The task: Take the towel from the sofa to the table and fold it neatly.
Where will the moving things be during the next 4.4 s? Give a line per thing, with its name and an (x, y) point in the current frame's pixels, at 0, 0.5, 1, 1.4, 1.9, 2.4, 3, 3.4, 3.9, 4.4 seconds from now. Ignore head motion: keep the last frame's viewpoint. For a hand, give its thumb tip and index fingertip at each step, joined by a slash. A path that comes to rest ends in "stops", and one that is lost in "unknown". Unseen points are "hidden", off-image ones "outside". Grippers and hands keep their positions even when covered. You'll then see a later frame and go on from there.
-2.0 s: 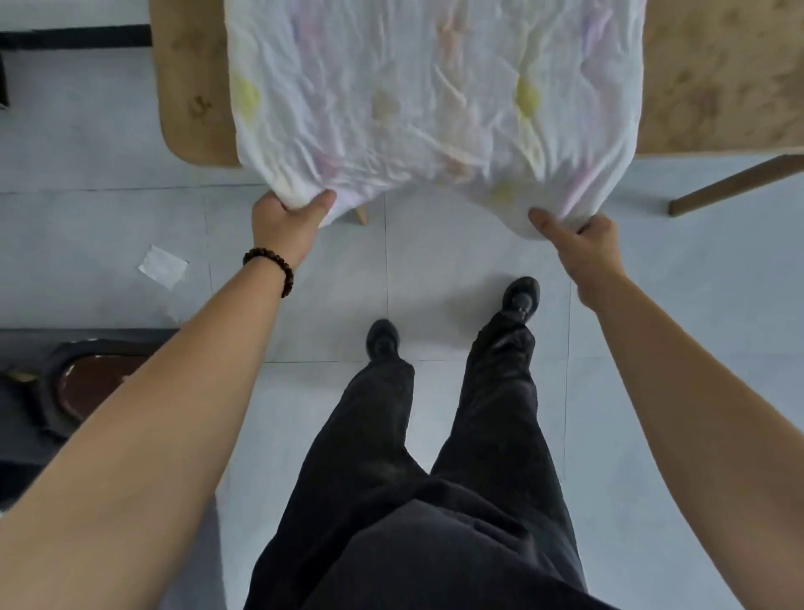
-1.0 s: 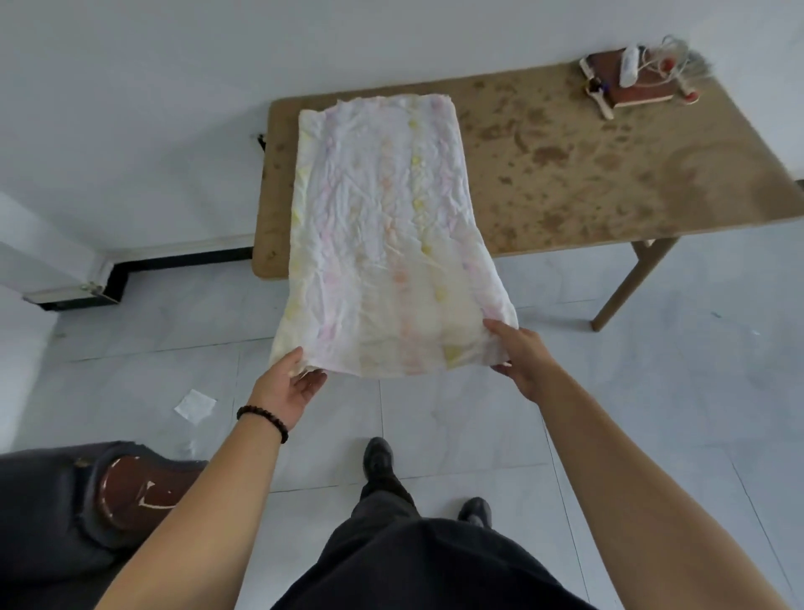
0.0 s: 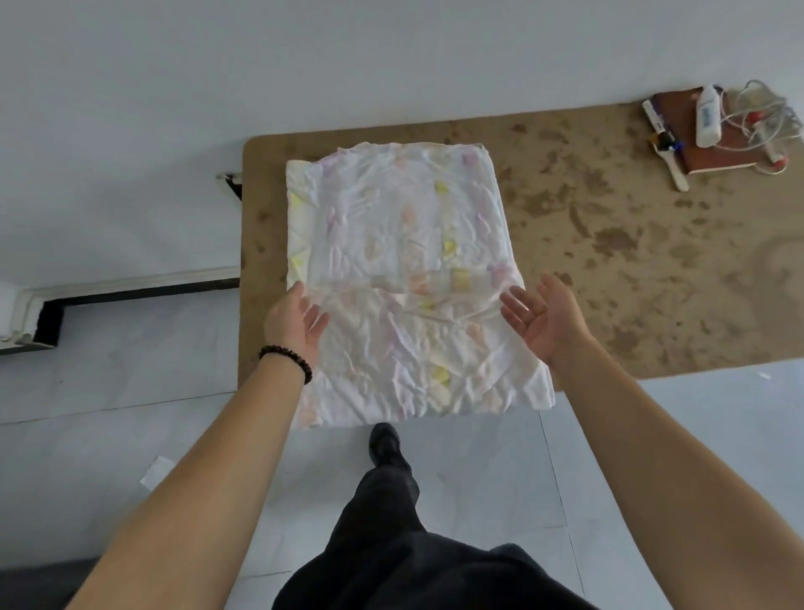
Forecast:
white towel with pastel spots: (404, 287) (402, 278) (399, 272) (399, 262) (397, 259) (395, 265) (403, 266) (446, 289) (446, 259) (414, 233)
left hand: (307, 285)/(312, 291) (367, 304)/(344, 277) (333, 286)/(317, 290) (326, 257)/(296, 277) (364, 308)/(349, 282) (350, 370)/(333, 335) (320, 404)/(339, 356) (349, 407)/(343, 392) (342, 277)/(336, 279) (301, 172)/(291, 164)
right hand: (535, 276)/(524, 284) (472, 311)/(489, 279) (472, 286)/(491, 260) (484, 268)/(508, 270) (423, 295)/(435, 261) (435, 365)/(445, 325) (504, 371)/(481, 345) (569, 348)/(572, 350) (547, 215)/(554, 229) (471, 162)/(486, 148)

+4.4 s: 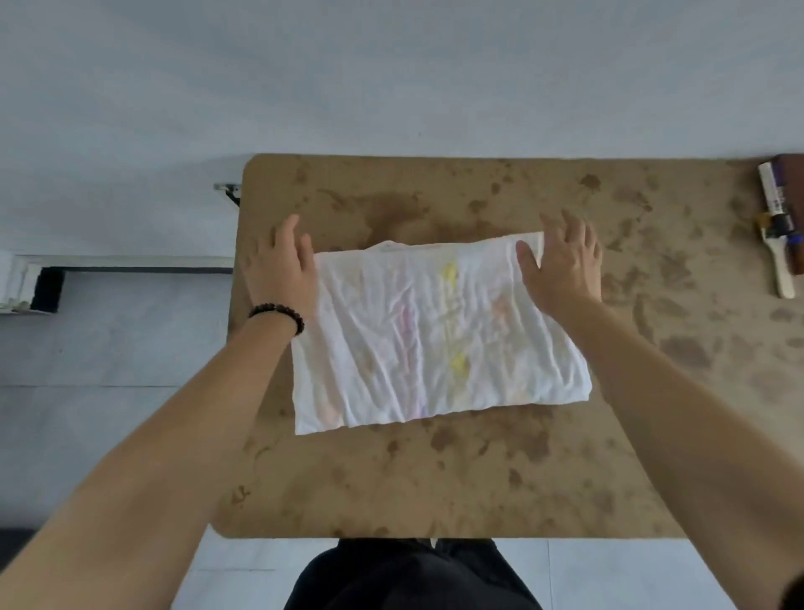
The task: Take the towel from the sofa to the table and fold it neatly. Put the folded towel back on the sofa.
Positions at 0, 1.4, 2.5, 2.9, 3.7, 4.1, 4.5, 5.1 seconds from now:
white towel with pastel spots: (437, 330) (431, 322) (350, 331) (351, 333) (350, 341) (310, 537) outside outside
left hand: (304, 239)/(294, 221) (499, 280)/(547, 252) (272, 300)/(296, 281) (348, 326)/(327, 287) (322, 333)/(302, 327) (227, 583)/(142, 531) outside outside
right hand: (524, 246)/(546, 224) (550, 373)/(548, 362) (308, 448)/(301, 401) (365, 370)/(375, 312) (378, 335)/(413, 288) (381, 515)/(406, 401) outside outside

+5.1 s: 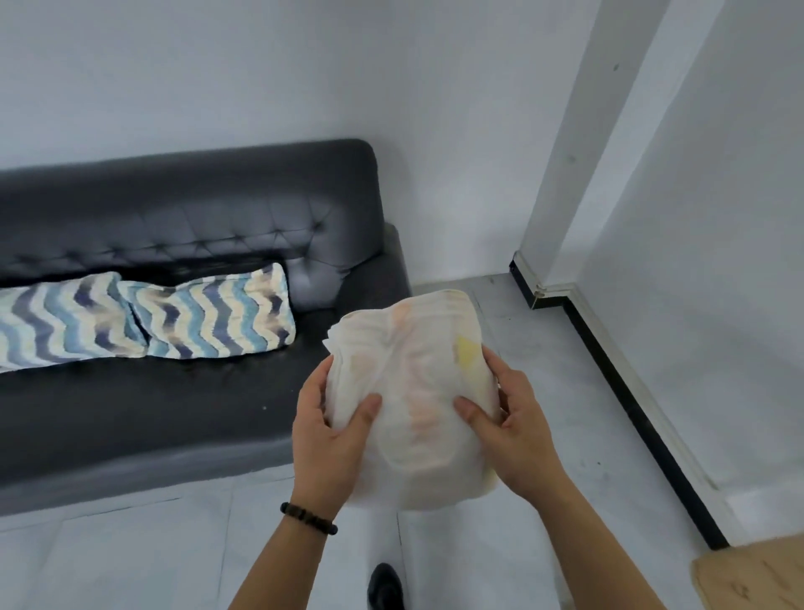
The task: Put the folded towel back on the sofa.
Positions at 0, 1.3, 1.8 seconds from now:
white towel with pastel spots: (412, 400) (379, 258) (376, 274)
left hand: (377, 400)/(333, 359) (361, 259)/(349, 248) (371, 294)/(364, 287)
right hand: (457, 400)/(484, 349) (399, 250)/(407, 241) (392, 291)/(396, 276)

